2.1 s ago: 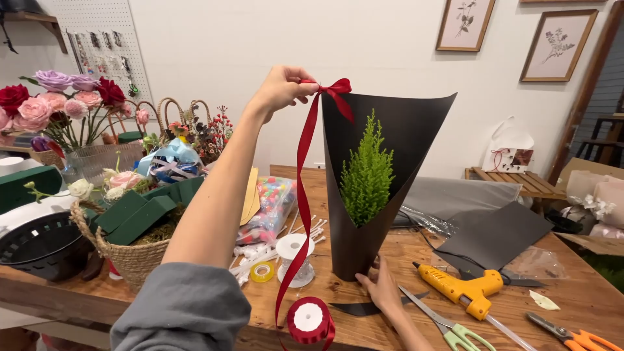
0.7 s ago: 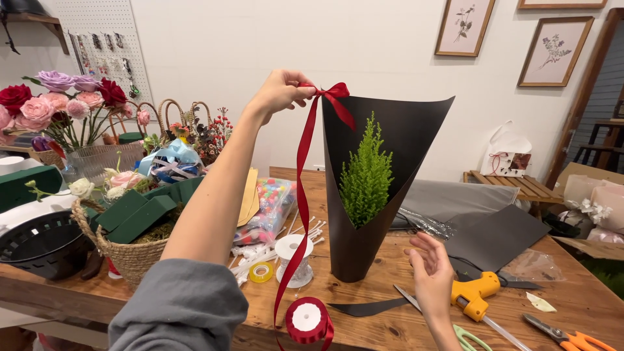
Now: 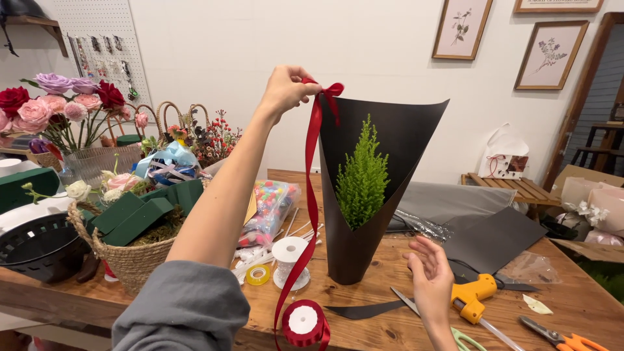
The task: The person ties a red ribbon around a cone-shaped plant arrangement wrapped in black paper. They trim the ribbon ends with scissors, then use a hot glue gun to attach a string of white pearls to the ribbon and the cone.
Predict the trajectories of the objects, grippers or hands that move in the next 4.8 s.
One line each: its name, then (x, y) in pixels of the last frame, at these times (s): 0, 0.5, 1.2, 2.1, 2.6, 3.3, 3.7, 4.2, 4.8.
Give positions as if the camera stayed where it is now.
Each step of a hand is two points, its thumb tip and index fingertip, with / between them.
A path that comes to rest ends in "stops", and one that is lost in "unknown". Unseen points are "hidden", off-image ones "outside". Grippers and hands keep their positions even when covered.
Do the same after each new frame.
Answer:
red satin ribbon bow: (324, 92) (320, 91) (362, 131) (297, 182) (309, 98) (314, 94) (316, 95) (358, 158) (391, 311)
left hand: (320, 88)/(313, 89) (313, 90)/(305, 87) (344, 132)/(340, 133) (284, 185)/(281, 184) (300, 99)/(296, 100) (308, 94)/(303, 96) (306, 95)/(301, 97) (345, 161)/(344, 155) (389, 322)/(390, 301)
right hand: (413, 256)/(416, 238) (415, 256)/(419, 238) (430, 228)/(419, 220) (349, 286)/(373, 271) (348, 273)/(370, 263) (349, 275)/(370, 261) (359, 276)/(378, 263) (409, 218)/(417, 191) (378, 316)/(380, 296)

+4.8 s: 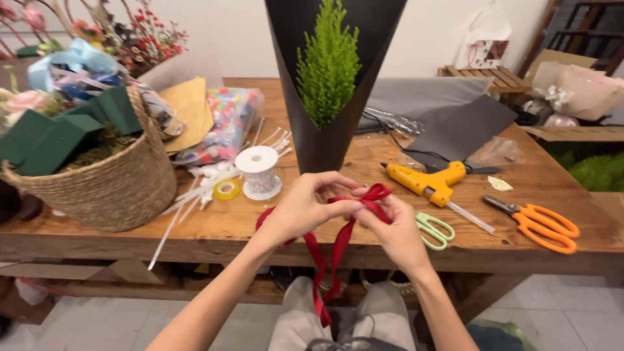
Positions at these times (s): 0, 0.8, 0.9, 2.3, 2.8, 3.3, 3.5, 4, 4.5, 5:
red satin ribbon bow: (363, 200) (329, 157) (330, 151) (310, 143) (302, 142) (296, 143) (294, 145) (284, 143) (296, 150) (323, 191)
light green-handled scissors: (420, 219) (410, 219) (411, 221) (349, 223) (350, 221) (350, 224) (353, 225) (351, 232) (347, 236) (346, 243)
left hand: (361, 210)/(361, 191) (332, 164)/(323, 168) (333, 156)/(324, 164) (316, 150)/(309, 161) (306, 148)/(301, 158) (300, 148)/(296, 157) (298, 150)/(295, 160) (286, 147)/(290, 154) (298, 156)/(293, 172) (335, 205)/(343, 201)
right hand: (349, 207)/(351, 188) (420, 237)/(429, 226) (422, 245)/(433, 240) (388, 239)/(333, 267) (382, 241)/(335, 272) (374, 246)/(348, 284) (372, 247)/(350, 283) (361, 254)/(353, 293) (358, 266)/(342, 298) (351, 273)/(341, 304)

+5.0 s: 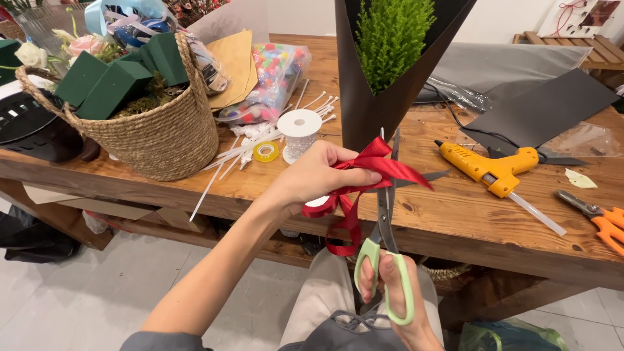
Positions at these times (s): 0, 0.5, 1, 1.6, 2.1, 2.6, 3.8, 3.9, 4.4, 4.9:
red satin ribbon bow: (367, 162) (368, 164) (369, 163) (369, 193) (401, 211) (407, 208) (415, 208) (415, 210) (414, 198) (421, 233)
light green-handled scissors: (384, 222) (386, 225) (387, 227) (464, 197) (501, 167) (509, 163) (542, 198) (543, 198) (527, 182) (487, 170)
left hand: (379, 179)/(387, 176) (378, 186)/(385, 182) (376, 185)/(383, 183) (385, 226)/(376, 210) (403, 222)/(405, 208) (405, 212)/(396, 207) (398, 197)/(382, 221) (395, 199)/(382, 224) (400, 219)/(401, 205) (410, 231)/(409, 241)
right hand: (386, 255)/(369, 284) (406, 257)/(378, 287) (394, 257)/(384, 292) (445, 230)/(426, 232) (447, 214)/(480, 174) (482, 208)/(455, 221) (442, 213)/(472, 221) (439, 215)/(471, 225) (491, 221)/(472, 200) (432, 245)/(452, 239)

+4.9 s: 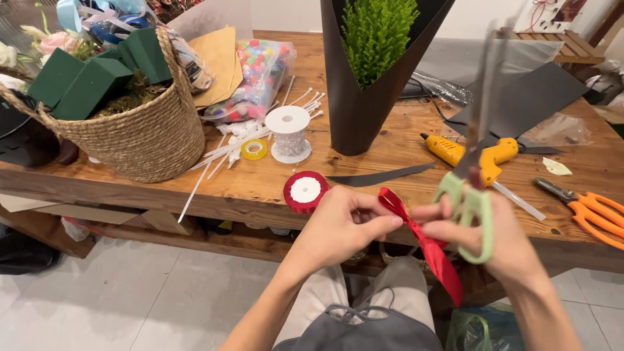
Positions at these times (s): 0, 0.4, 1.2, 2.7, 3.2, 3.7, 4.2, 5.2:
red satin ribbon bow: (410, 222) (427, 212) (435, 209) (435, 218) (431, 224) (406, 231) (419, 223) (413, 202)
light green-handled scissors: (472, 159) (499, 168) (507, 166) (498, 173) (494, 173) (460, 196) (464, 176) (429, 171)
left hand: (401, 221)/(400, 231) (418, 224)/(411, 212) (415, 211)/(407, 210) (430, 219)/(429, 219) (423, 225)/(420, 235) (401, 225)/(394, 229) (402, 241)/(407, 251) (396, 243)/(397, 245)
right hand: (422, 234)/(441, 227) (427, 218)/(456, 223) (432, 216)/(462, 221) (436, 224)/(457, 227) (433, 233)/(454, 227) (405, 239)/(426, 232) (423, 229)/(440, 224) (414, 206)/(423, 199)

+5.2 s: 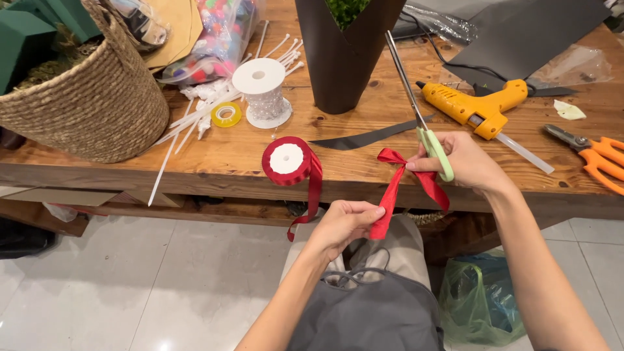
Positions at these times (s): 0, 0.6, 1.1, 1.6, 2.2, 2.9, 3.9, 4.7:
red satin ribbon bow: (405, 164) (407, 167) (412, 195) (404, 197) (399, 196) (390, 195) (364, 184) (357, 187)
light green-handled scissors: (422, 127) (530, 174) (539, 232) (513, 218) (540, 213) (544, 203) (422, 233) (418, 231)
left hand: (386, 211)/(388, 212) (398, 197)/(401, 195) (412, 198)/(412, 197) (413, 205)/(414, 204) (424, 210)/(413, 207) (428, 214)/(405, 207) (410, 192)/(385, 194) (404, 191)/(382, 198)
right hand: (406, 169)/(416, 160) (521, 213)/(492, 230) (447, 229)/(471, 244) (427, 227)/(450, 236) (436, 224)/(460, 233) (438, 225)/(466, 229) (410, 292)/(401, 266) (408, 282)/(408, 283)

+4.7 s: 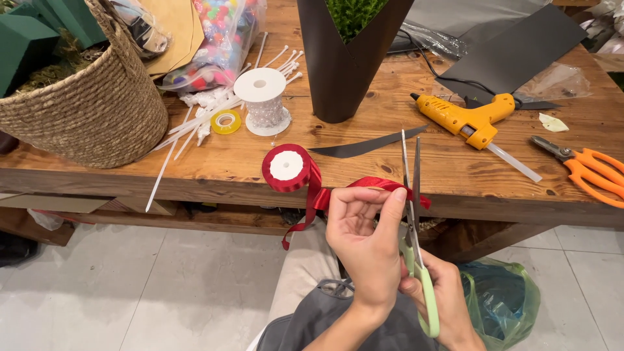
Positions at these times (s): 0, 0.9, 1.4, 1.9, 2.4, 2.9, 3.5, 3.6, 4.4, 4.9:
red satin ribbon bow: (356, 187) (379, 186) (416, 188) (425, 182) (429, 175) (392, 150) (402, 176) (429, 195) (422, 212) (414, 216)
light green-handled scissors: (412, 232) (457, 217) (495, 167) (564, 157) (567, 150) (598, 142) (577, 142) (566, 142) (559, 181) (543, 159)
left hand: (400, 191)/(379, 198) (408, 197)/(385, 194) (421, 250)/(403, 225) (335, 144)/(422, 198) (418, 184)/(426, 167) (387, 154)/(387, 151) (403, 180)/(392, 157) (427, 201)/(422, 182) (439, 216)/(443, 206) (436, 214)/(434, 224)
right hand: (404, 281)/(403, 284) (465, 249)/(415, 258) (433, 189)/(427, 180) (442, 188)/(478, 186) (445, 188)/(474, 182) (525, 158)/(502, 174) (458, 190)/(485, 190) (450, 193)/(479, 192) (451, 218)/(478, 221) (450, 219)/(480, 218)

